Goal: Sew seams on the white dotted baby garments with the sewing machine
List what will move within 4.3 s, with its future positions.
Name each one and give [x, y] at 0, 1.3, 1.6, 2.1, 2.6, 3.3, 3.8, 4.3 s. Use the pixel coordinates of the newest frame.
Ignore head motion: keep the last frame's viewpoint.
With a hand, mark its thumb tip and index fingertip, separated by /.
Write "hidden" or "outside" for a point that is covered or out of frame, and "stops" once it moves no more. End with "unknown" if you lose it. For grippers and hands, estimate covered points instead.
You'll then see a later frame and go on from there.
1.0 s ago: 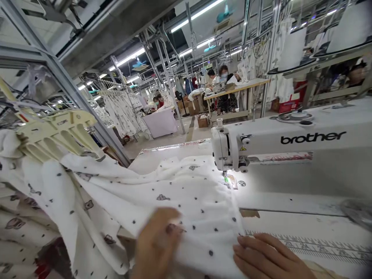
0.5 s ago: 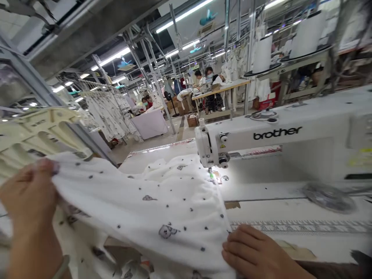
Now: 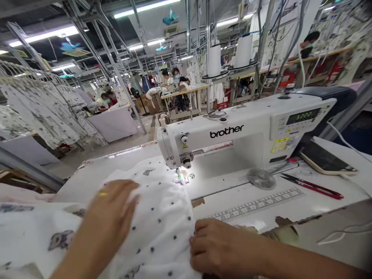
white dotted baby garment: [142, 221] [143, 193] [143, 192] [142, 192] [144, 189] [144, 188] [142, 188] [139, 191]
left hand: [135, 199]/[139, 188] [181, 190]/[184, 182] [177, 190]/[184, 182] [174, 192]/[186, 183] [181, 193]/[187, 197] [180, 197]/[190, 188] [175, 192]/[186, 184] [173, 187]/[182, 183]

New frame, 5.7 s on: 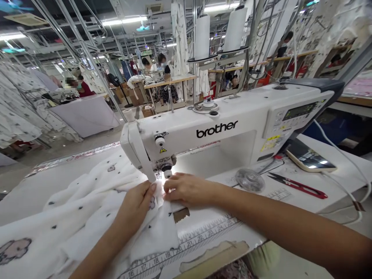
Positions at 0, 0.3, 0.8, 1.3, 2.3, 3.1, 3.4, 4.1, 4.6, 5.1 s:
white dotted baby garment: [90, 217] [94, 213] [98, 210] [95, 209] [86, 212] [84, 212] [87, 212] [84, 210] [89, 208] [79, 211]
left hand: [155, 184]/[147, 199] [160, 195]/[155, 195] [156, 203]/[166, 195] [155, 202]/[165, 196] [149, 197]/[162, 188] [153, 211]/[164, 202] [154, 213]/[168, 206] [151, 199]/[164, 191] [157, 199]/[166, 200] [156, 196]/[165, 196]
right hand: [170, 200]/[168, 200] [174, 209]/[172, 209] [175, 210]/[177, 209] [169, 202]/[161, 194] [167, 198]/[167, 187] [176, 236]/[178, 231] [177, 239]/[179, 232] [174, 228]/[166, 221] [178, 226]/[170, 223] [173, 212]/[170, 210]

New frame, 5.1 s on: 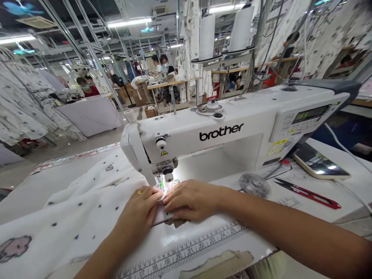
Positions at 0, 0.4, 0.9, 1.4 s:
left hand: [157, 200]/[166, 200] [158, 200]/[165, 200] [154, 205]/[165, 200] [146, 197]/[160, 186]
right hand: [174, 218]/[170, 215] [173, 205]/[170, 204] [171, 207]/[169, 201] [168, 203]/[166, 191]

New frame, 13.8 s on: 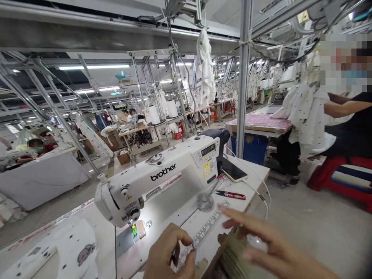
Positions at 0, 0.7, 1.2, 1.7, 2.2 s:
small metal bobbin: hidden [197, 199] [179, 170] [155, 159] [157, 158]
left hand: [193, 247]/[190, 246] [159, 155]/[161, 156] [152, 145]/[151, 149] [135, 151]/[137, 152] [123, 167]/[127, 166]
right hand: [242, 247]/[226, 209] [200, 198]/[194, 195] [178, 172]/[174, 168] [157, 159]/[152, 161] [164, 157]/[159, 153]

